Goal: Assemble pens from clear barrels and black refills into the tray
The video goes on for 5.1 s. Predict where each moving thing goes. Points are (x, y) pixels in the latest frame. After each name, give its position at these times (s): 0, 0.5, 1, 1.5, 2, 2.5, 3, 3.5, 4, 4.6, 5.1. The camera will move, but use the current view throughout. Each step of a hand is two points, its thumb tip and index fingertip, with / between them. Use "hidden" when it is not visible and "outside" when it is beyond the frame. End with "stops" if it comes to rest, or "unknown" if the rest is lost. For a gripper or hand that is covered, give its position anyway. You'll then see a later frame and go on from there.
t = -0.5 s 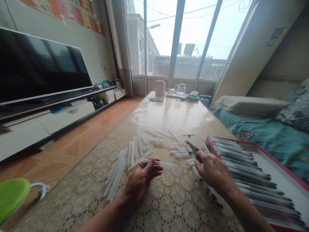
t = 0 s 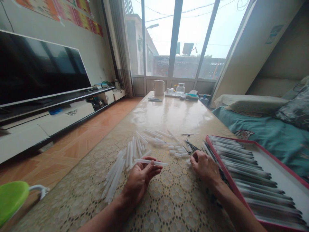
clear pen barrel: (152, 162) (142, 157) (143, 158) (155, 160) (152, 162) (153, 163) (154, 163) stops
black pen refill: (187, 151) (173, 159) (172, 159) (154, 160) hidden hidden hidden hidden hidden hidden hidden
black pen end plug: hidden hidden hidden hidden hidden hidden (182, 159) (173, 165) stops
left hand: (155, 161)/(154, 160) (144, 156)/(145, 156) (145, 157)/(146, 156) (150, 161)/(151, 160) (153, 161)/(153, 161) (155, 162)/(155, 161) (155, 162)/(155, 161) (156, 163)/(156, 162) stops
right hand: (193, 156)/(195, 160) (184, 162)/(184, 166) (184, 162)/(184, 166) (190, 155)/(187, 158) (203, 159)/(200, 159) (196, 156)/(188, 151) (183, 160)/(181, 159) (173, 168)/(174, 168) (172, 167)/(174, 168) (174, 166)/(174, 178) (173, 168)/(173, 175)

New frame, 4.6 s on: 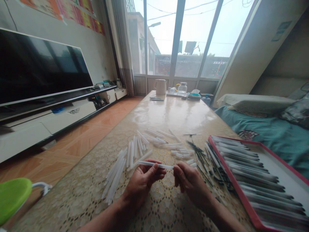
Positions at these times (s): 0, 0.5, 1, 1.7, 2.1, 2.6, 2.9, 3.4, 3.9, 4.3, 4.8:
clear pen barrel: (155, 165) (156, 165) (156, 165) (156, 166) (164, 164) (172, 158) (171, 157) (173, 163) (169, 166) (167, 169) (171, 173)
clear pen cap: hidden hidden hidden hidden hidden hidden hidden (150, 159) (153, 163) (156, 168) (159, 171)
left hand: (159, 164)/(160, 163) (159, 164)/(159, 163) (159, 165)/(160, 164) (159, 165)/(160, 165) (166, 172)/(162, 163) (150, 148)/(151, 148) (150, 145)/(150, 145) (153, 161)/(153, 159) (156, 162)/(155, 161) (160, 169)/(159, 168) (163, 173)/(161, 171)
right hand: (175, 167)/(176, 179) (174, 169)/(174, 176) (175, 169)/(175, 178) (175, 168)/(176, 179) (174, 171)/(171, 173) (178, 166)/(178, 172) (178, 166)/(178, 171) (185, 171)/(181, 169) (179, 171)/(177, 171) (176, 173)/(178, 176) (177, 175)/(179, 185)

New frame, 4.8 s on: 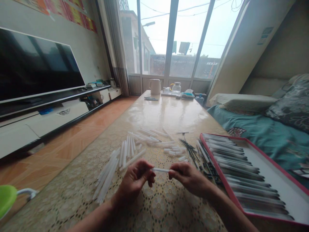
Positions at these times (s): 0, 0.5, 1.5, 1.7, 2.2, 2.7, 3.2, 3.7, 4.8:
clear pen barrel: (162, 170) (225, 145) hidden hidden hidden hidden hidden hidden hidden
clear pen barrel: hidden (165, 144) (165, 144) (168, 142) (147, 161) (141, 159) (131, 155) (136, 156) (144, 159)
black pen refill: hidden hidden hidden hidden hidden (186, 144) (164, 157) (164, 158) (146, 159)
left hand: (155, 170)/(153, 168) (154, 164)/(152, 156) (153, 163)/(153, 161) (154, 165)/(155, 164) (149, 160)/(152, 160) (144, 158)/(145, 159) (134, 153)/(135, 155) (138, 156)/(138, 155) (146, 160)/(145, 158)
right hand: (168, 172)/(171, 181) (228, 147)/(225, 146) (175, 142)/(172, 141) (175, 142)/(172, 142) (183, 153)/(182, 155) (193, 151)/(193, 152) (180, 163)/(177, 160) (180, 161)/(179, 159) (192, 158)/(188, 156)

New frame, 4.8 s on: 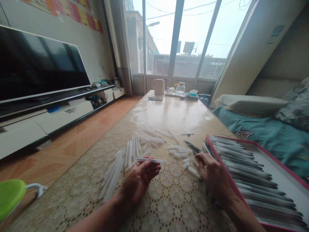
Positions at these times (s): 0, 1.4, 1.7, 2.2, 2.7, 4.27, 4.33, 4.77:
clear pen barrel: (150, 160) (155, 163) (156, 164) (157, 164) (157, 167) (158, 166) (157, 166) (160, 168)
left hand: (152, 161)/(150, 159) (157, 164)/(159, 162) (158, 165)/(160, 163) (158, 165)/(160, 163) (162, 168)/(163, 166) (161, 166)/(162, 165) (161, 166)/(162, 165) (168, 175)/(167, 169)
right hand: (199, 161)/(194, 159) (177, 169)/(178, 167) (174, 171)/(175, 169) (175, 170)/(175, 169) (177, 168)/(178, 183) (176, 171)/(175, 177) (176, 171)/(175, 177) (174, 175)/(172, 178)

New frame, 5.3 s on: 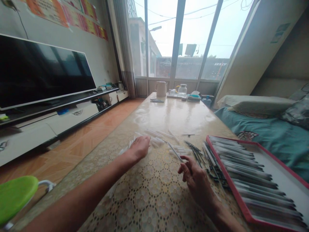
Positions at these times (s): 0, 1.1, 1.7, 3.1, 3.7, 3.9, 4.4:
clear pen barrel: (175, 153) (164, 170) (166, 171) (261, 182) hidden hidden hidden
clear pen cap: (149, 139) (150, 163) (155, 167) hidden hidden hidden hidden
left hand: (152, 147)/(151, 147) (153, 158)/(152, 162) (159, 165)/(158, 168) (161, 163)/(160, 160) (162, 163)/(161, 161) stops
right hand: (183, 165)/(180, 161) (175, 179)/(176, 183) (175, 175)/(177, 180) (259, 181)/(254, 179) (241, 182)/(236, 181) (205, 167)/(200, 167) (194, 150)/(194, 150)

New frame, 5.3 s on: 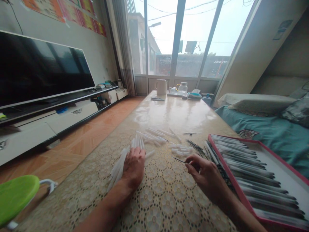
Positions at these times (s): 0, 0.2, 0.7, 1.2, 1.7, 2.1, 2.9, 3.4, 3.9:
black pen refill: (182, 161) (184, 164) (181, 167) (183, 166) (173, 168) hidden hidden hidden hidden
clear pen barrel: (145, 157) (150, 158) (155, 159) (158, 159) (165, 165) (166, 163) (153, 160) (155, 162) (158, 163)
black pen end plug: hidden hidden hidden hidden hidden hidden hidden (194, 169) (179, 169)
left hand: (144, 158)/(149, 157) (147, 159)/(154, 158) (150, 160)/(156, 158) (152, 160)/(159, 160) (161, 165)/(167, 166) (168, 166)/(169, 169) (154, 160)/(157, 161) (158, 162)/(161, 163) (161, 163)/(164, 164)
right hand: (187, 164)/(186, 167) (188, 167)/(188, 169) (187, 170)/(188, 173) (188, 170)/(190, 175) (180, 174)/(181, 173) (178, 172)/(178, 175) (218, 181)/(215, 182) (195, 173)/(196, 178) (177, 170)/(180, 172)

